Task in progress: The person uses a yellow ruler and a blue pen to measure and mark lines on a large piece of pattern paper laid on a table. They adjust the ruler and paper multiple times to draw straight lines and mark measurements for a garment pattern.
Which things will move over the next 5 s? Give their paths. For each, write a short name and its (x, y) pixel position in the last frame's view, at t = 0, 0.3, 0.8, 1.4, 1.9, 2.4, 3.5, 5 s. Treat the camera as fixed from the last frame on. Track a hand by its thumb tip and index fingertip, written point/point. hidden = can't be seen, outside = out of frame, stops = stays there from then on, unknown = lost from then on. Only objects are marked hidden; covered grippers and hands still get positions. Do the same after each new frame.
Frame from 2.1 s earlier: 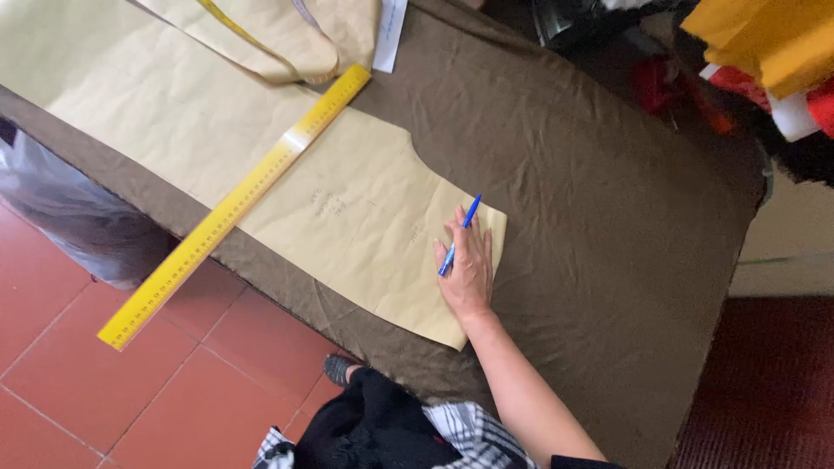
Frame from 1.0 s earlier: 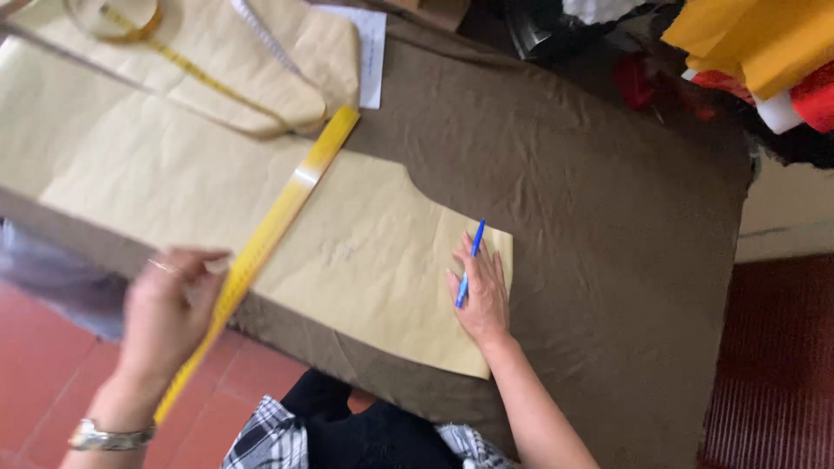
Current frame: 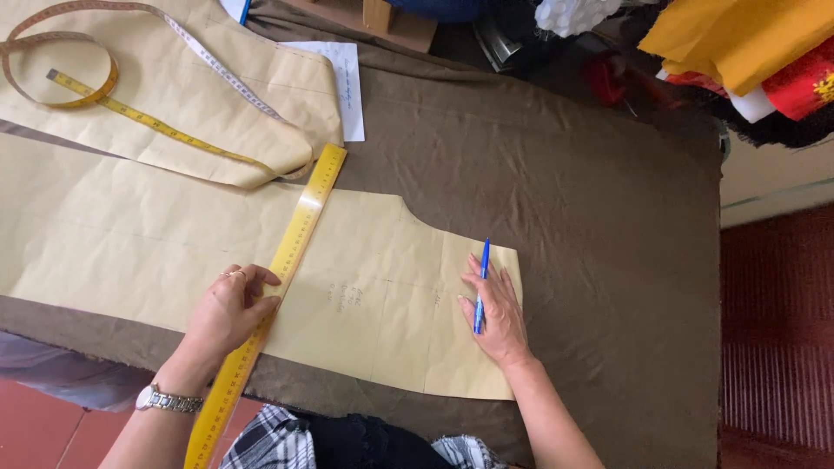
blue pen: (482, 285) (481, 285) (480, 284) (482, 285) (495, 293) (518, 310) stops
right hand: (459, 298)/(461, 279) (458, 299)/(460, 279) (457, 297)/(459, 277) (459, 300)/(464, 283) (465, 338)/(474, 292) (497, 367)/(494, 308) stops

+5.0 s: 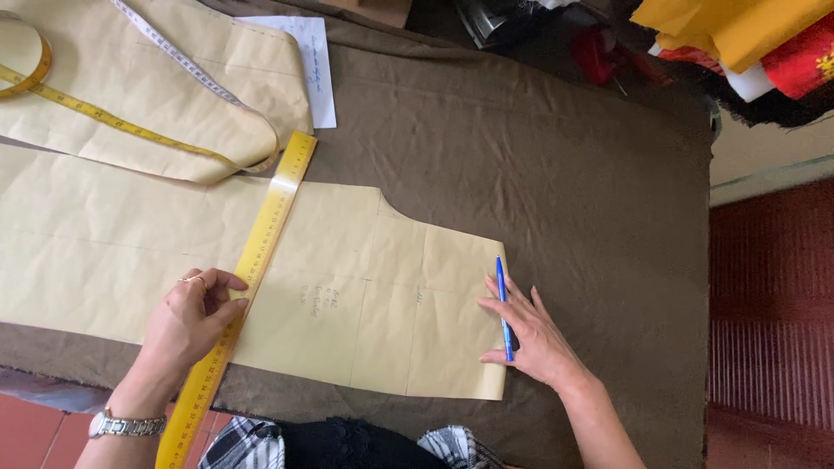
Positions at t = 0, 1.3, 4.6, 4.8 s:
blue pen: (504, 309) (504, 308) (609, 44) (581, 147)
yellow and white tape measure: (91, 85) (91, 85) (578, 13) (528, 107)
left hand: (242, 304)/(241, 294) (240, 304)/(241, 292) outside (347, 67)/outside
right hand: (482, 363)/(478, 304) (482, 363)/(479, 304) (556, 42)/(581, 16) (540, 164)/(561, 128)

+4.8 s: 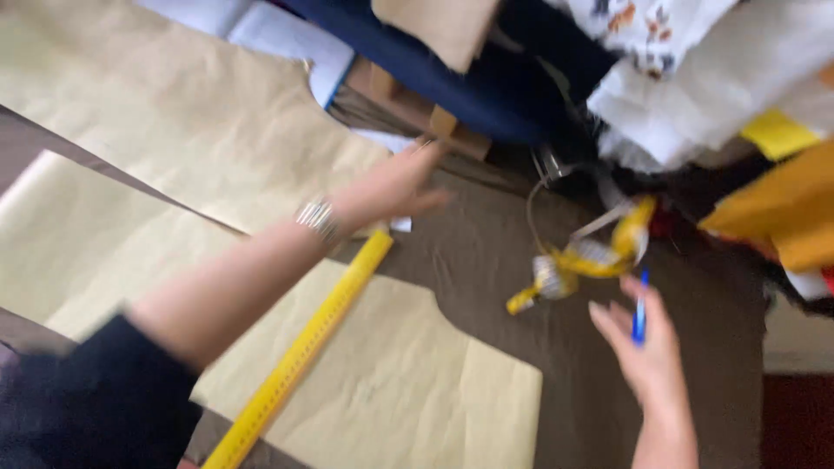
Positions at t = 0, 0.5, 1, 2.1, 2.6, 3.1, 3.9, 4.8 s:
yellow ruler: (297, 357) (297, 357) (297, 357) (297, 357) (298, 375) (313, 356) (304, 361) (307, 360)
blue pen: (641, 307) (548, 396) (545, 429) (536, 433) (564, 439) (568, 440) (588, 435) (584, 441)
yellow and white tape measure: (589, 250) (557, 261) stops
beige trouser pattern with handwritten notes: (274, 332) (274, 332) (274, 332) (274, 332) (291, 342) (296, 335) (289, 338) (279, 336)
wrinkled tan trouser pattern: (169, 111) (169, 111) (144, 129) (235, 196) (234, 175) stops
left hand: (446, 199)/(454, 144) (253, 265)/(244, 251) (300, 260)/(304, 243) (222, 304)/(224, 280) (306, 384)/(299, 355) (303, 382)/(301, 350) stops
right hand: (599, 313)/(622, 283) (537, 387)/(522, 382) (527, 420)/(515, 418) (516, 427)/(504, 419) (529, 428)/(540, 416) (516, 433)/(548, 423) (543, 424)/(564, 423) (532, 433)/(552, 432)

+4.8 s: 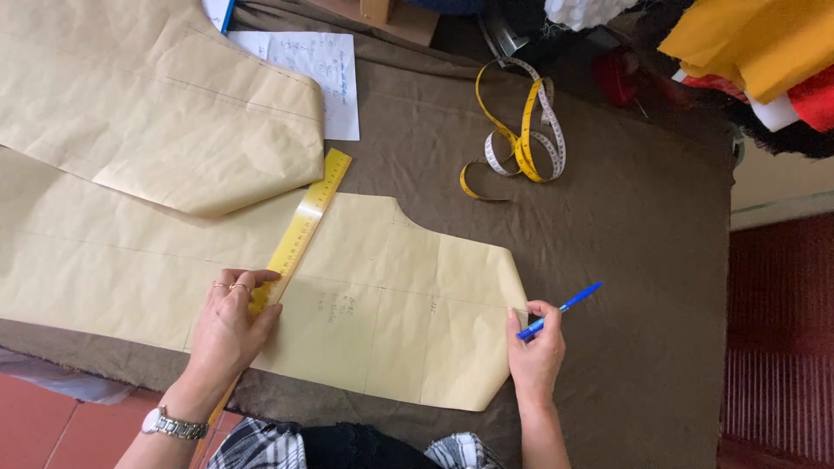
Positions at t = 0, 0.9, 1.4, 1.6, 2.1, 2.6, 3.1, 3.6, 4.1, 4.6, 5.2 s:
yellow ruler: (272, 287) (268, 288) (268, 287) (269, 286) (271, 286) (273, 286) (271, 292) (271, 288) (272, 290) (250, 330) (250, 330)
blue pen: (559, 310) (559, 316) (559, 315) (558, 317) (560, 315) (562, 320) (563, 339) (569, 347) (557, 346) (554, 356) (557, 349)
beige trouser pattern with handwritten notes: (235, 267) (231, 264) (233, 263) (235, 263) (234, 269) (250, 268) (264, 269) (261, 267) (261, 269) (237, 277) (219, 310)
left hand: (275, 308)/(273, 279) (275, 309)/(274, 279) (274, 309)/(274, 278) (276, 308)/(274, 279) (280, 311)/(272, 278) (276, 313)/(271, 278) (274, 309)/(274, 278) (274, 310)/(274, 280) (274, 310)/(274, 281) (239, 302)/(238, 278) (496, 398)/(496, 342)
right hand: (510, 314)/(529, 309) (511, 317)/(526, 313) (512, 316)/(527, 313) (514, 316)/(526, 314) (514, 316)/(528, 310) (516, 319)/(534, 311) (514, 346)/(529, 342) (511, 344)/(532, 349) (513, 345)/(520, 348) (504, 366)/(516, 357) (524, 370)/(528, 366)

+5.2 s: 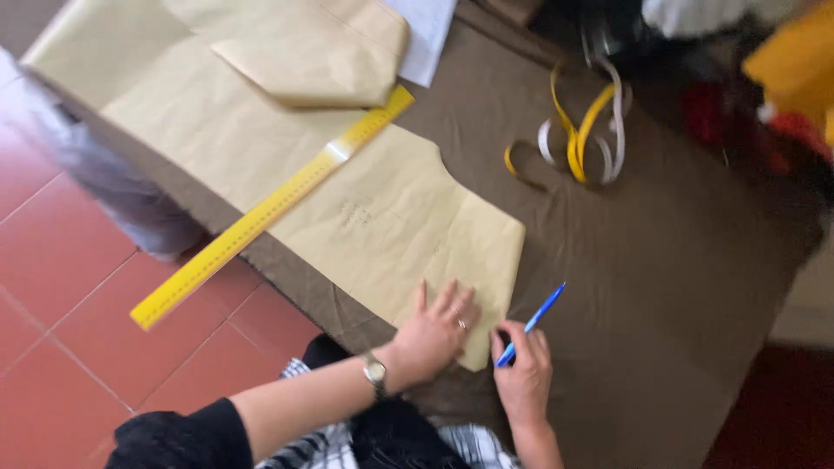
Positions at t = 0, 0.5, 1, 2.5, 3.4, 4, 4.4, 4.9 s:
yellow ruler: (274, 207) (274, 207) (274, 207) (274, 207) (274, 207) (298, 186) (302, 188) (260, 127)
blue pen: (532, 324) (564, 212) (531, 204) (559, 214) (518, 252) (511, 255) stops
beige trouser pattern with handwritten notes: (261, 169) (314, 175) (316, 193) (300, 176) (310, 169) stops
left hand: (461, 355)/(481, 305) (483, 369)/(504, 297) (487, 322)/(498, 298) (480, 361)/(512, 292) (439, 347)/(445, 323) (292, 207)/(285, 175) (295, 202)/(283, 192) (228, 86)/(222, 122)
right hand: (494, 333)/(499, 329) (523, 241)/(533, 221) (507, 233)/(513, 224) (522, 245)/(537, 232) (478, 261)/(492, 242) (468, 256)/(488, 241) stops

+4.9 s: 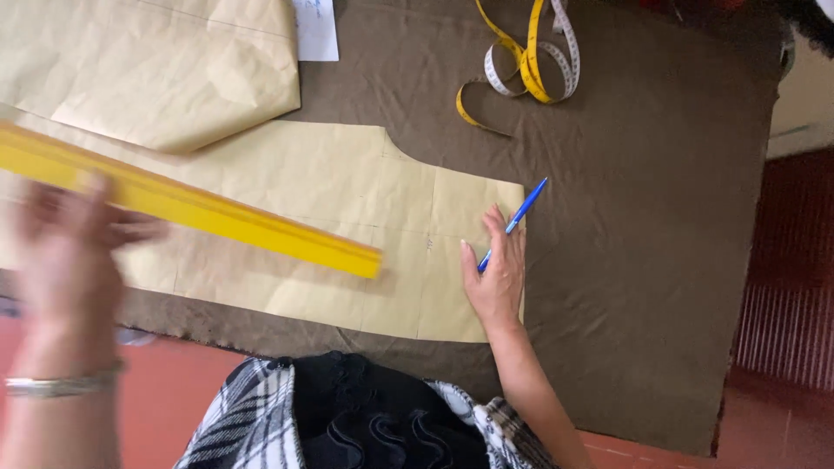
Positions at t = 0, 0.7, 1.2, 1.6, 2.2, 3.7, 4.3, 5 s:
yellow ruler: (163, 198) (267, 228) (307, 231) (322, 230) (307, 227) (329, 226) stops
blue pen: (512, 225) (527, 218) (555, 246) (530, 261) (545, 267) stops
left hand: (93, 170)/(112, 215) (321, 263)/(332, 246) (390, 256)/(400, 256) (366, 247)/(379, 240) (326, 243)/(343, 236) stops
right hand: (466, 242)/(482, 217) (501, 241)/(494, 216) (509, 252)/(513, 235) (490, 267)/(489, 261) (501, 268)/(499, 264) stops

